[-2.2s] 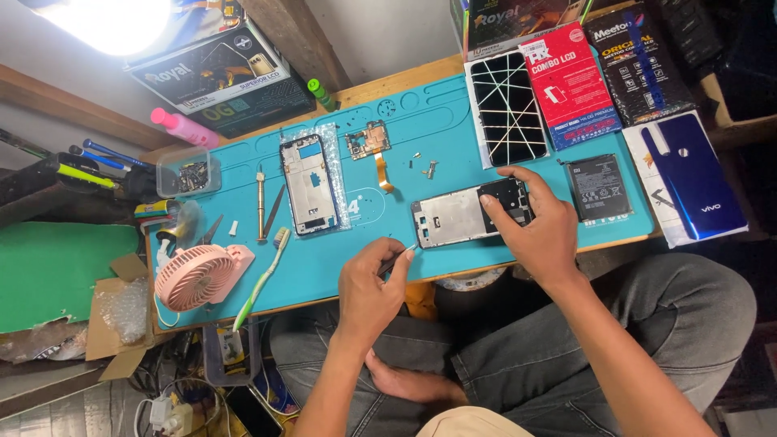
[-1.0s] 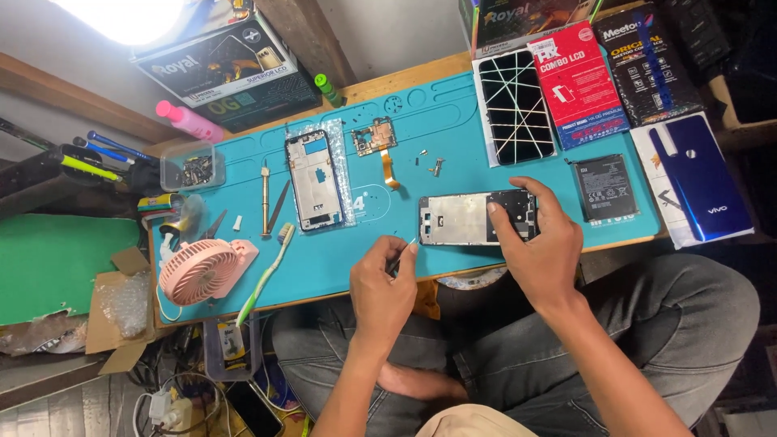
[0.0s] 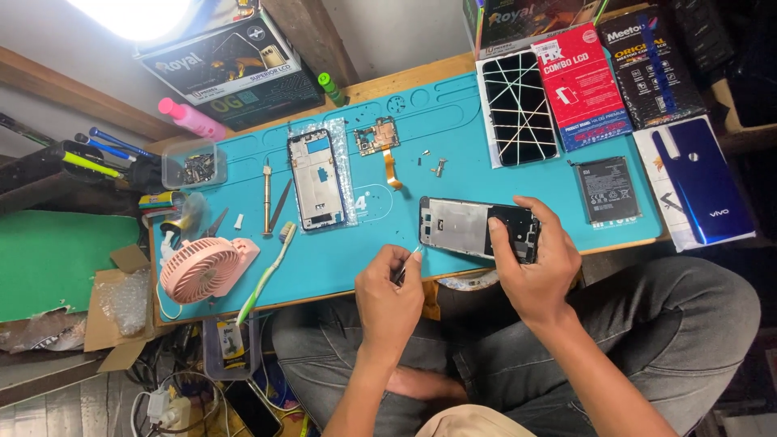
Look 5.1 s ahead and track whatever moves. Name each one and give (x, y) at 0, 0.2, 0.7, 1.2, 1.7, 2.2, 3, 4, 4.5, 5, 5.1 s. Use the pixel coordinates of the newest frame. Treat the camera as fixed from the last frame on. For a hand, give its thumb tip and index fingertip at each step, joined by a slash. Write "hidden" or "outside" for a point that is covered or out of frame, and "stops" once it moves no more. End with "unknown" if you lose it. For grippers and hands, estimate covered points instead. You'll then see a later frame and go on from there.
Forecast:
silver and black phone chassis: (478, 231) (477, 229) (480, 224) (477, 212) stops
small metal blade tool: (407, 262) (407, 258) (405, 261) (380, 262) (372, 247) (364, 249) (409, 267) (411, 268) (411, 267) (407, 264) (405, 257)
left hand: (413, 254)/(414, 267) (410, 249)/(412, 262) (411, 249)/(413, 263) (383, 250)/(396, 259) (383, 240)/(390, 247) (368, 251)/(386, 240) (417, 262)/(416, 270) (418, 262)/(418, 271) (417, 260)/(417, 269) (416, 255)/(414, 265) (415, 249)/(413, 257)
right hand: (497, 216)/(516, 193) (494, 217)/(515, 193) (499, 208)/(517, 189) (494, 197)/(509, 173) stops

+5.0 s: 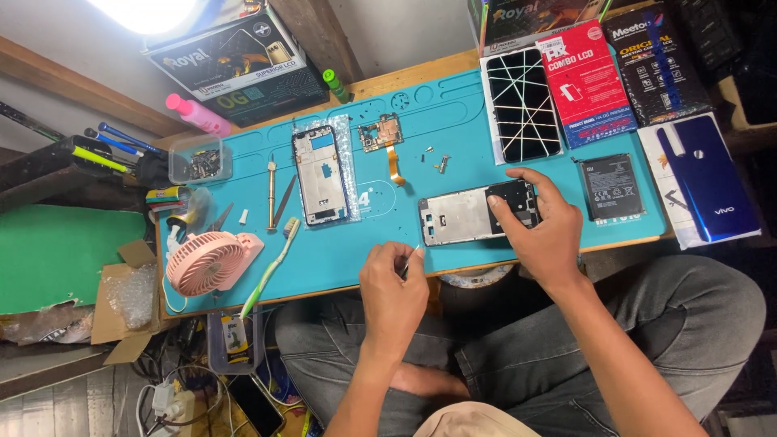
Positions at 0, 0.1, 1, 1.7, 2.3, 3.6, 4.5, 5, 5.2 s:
small metal blade tool: (408, 261) (406, 254) (407, 262) (405, 260) (402, 233) (400, 229) (401, 222) (393, 218) (392, 218)
left hand: (417, 252)/(415, 262) (416, 246)/(414, 254) (415, 254)/(413, 264) (414, 250)/(413, 262) (408, 228)/(408, 242) (409, 224)/(406, 227) (409, 216)/(407, 226) (403, 217)/(404, 217) (402, 215)/(402, 217)

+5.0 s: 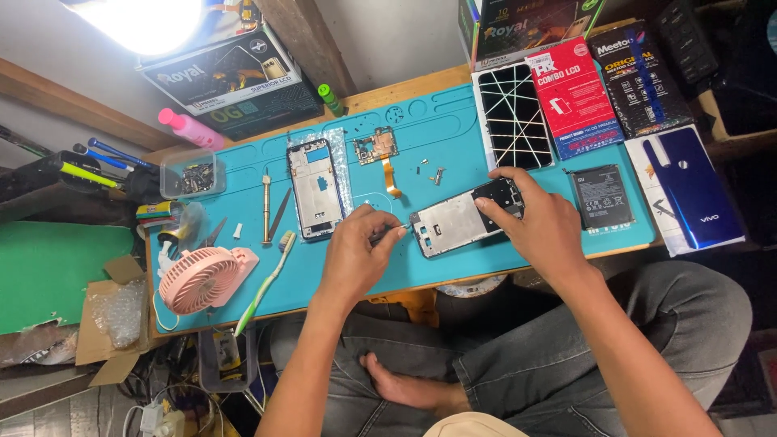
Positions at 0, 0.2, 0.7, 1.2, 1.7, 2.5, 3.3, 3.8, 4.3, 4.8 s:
small metal blade tool: (390, 232) (389, 231) (390, 230) (390, 225) (391, 230) (400, 223) (398, 247) (396, 235) (393, 230) (389, 228)

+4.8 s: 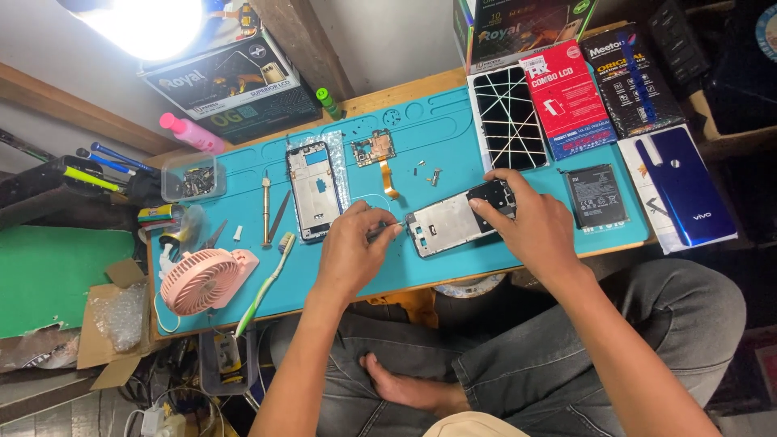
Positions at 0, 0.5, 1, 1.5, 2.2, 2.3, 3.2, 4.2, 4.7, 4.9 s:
small metal blade tool: (385, 231) (383, 226) (385, 230) (390, 243) (388, 238) (388, 230) (393, 232) (391, 242) (397, 268) (395, 259)
left hand: (394, 228)/(394, 229) (391, 226)/(394, 226) (392, 228)/(395, 228) (398, 241)/(399, 242) (397, 235)/(396, 238) (397, 227)/(395, 231) (398, 226)/(397, 232) (400, 240)/(399, 244) (405, 259)/(405, 264) (406, 251)/(405, 256)

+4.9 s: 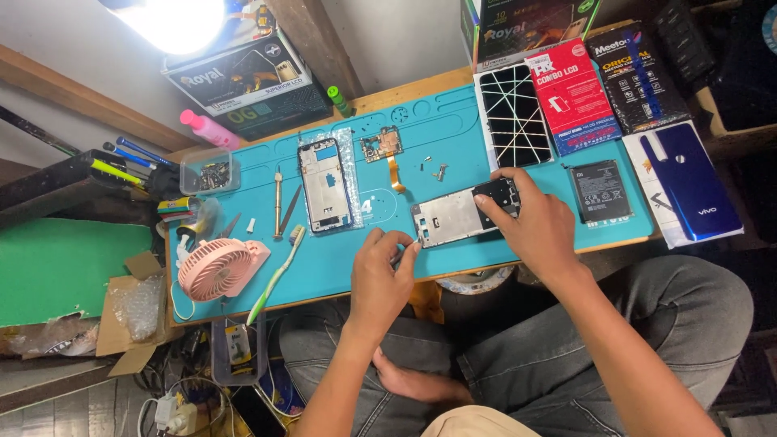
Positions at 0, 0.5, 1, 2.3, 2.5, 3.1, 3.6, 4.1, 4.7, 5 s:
silver and black phone chassis: (467, 214) (469, 213) (472, 216) (476, 225) (473, 221) (464, 215) (465, 213) (449, 198) (469, 211) (465, 210)
small metal blade tool: (403, 251) (403, 254) (427, 309) (380, 303) (384, 292) (395, 270) (398, 274) (393, 280) (404, 273) (411, 263)
left hand: (414, 244)/(413, 249) (406, 245)/(408, 253) (445, 325)/(429, 245) (390, 303)/(401, 291) (393, 290)/(406, 284) (405, 269)/(406, 266) (406, 276)/(408, 274) (401, 282)/(403, 280) (418, 269)/(417, 271) (422, 261)/(420, 262)
right hand: (482, 197)/(496, 178) (482, 198)/(497, 178) (481, 209)/(499, 178) (492, 211)/(484, 200) (488, 208)/(481, 194) (472, 207)/(488, 179) (473, 203)/(489, 179) (458, 187)/(474, 163) (473, 207)/(499, 156) (470, 204)/(492, 152)

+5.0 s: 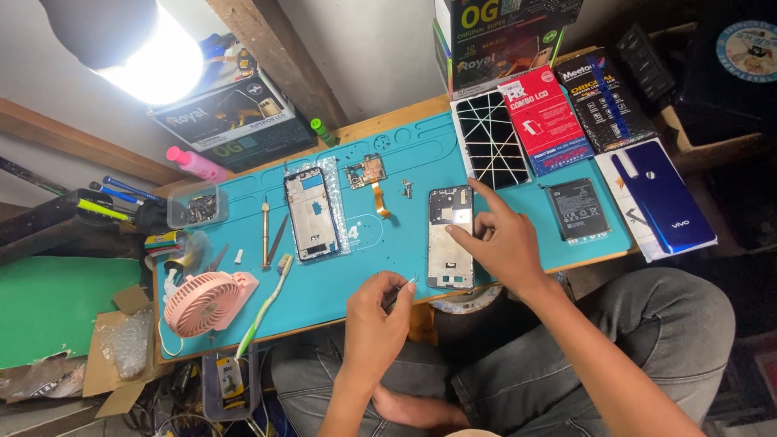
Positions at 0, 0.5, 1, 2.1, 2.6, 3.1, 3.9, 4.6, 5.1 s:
silver and black phone chassis: (450, 237) (451, 235) (451, 236) (450, 237) (452, 237) (452, 237) (471, 223) (467, 223) (460, 230)
small metal blade tool: (399, 293) (408, 296) (412, 292) (408, 288) (410, 281) (411, 288) (433, 284) (429, 285) (407, 300)
left hand: (410, 290)/(409, 291) (421, 294)/(419, 295) (421, 292)/(419, 294) (421, 281)/(419, 288) (421, 278)/(419, 287) (421, 282)/(419, 291) (440, 287)/(444, 292) (438, 286)/(442, 294) (418, 297)/(420, 305)
right hand: (454, 230)/(473, 179) (455, 229)/(473, 180) (452, 230)/(471, 181) (448, 234)/(467, 185) (449, 235)/(468, 186) (451, 233)/(471, 184) (472, 216)/(482, 179) (469, 217)/(482, 176) (463, 225)/(482, 175)

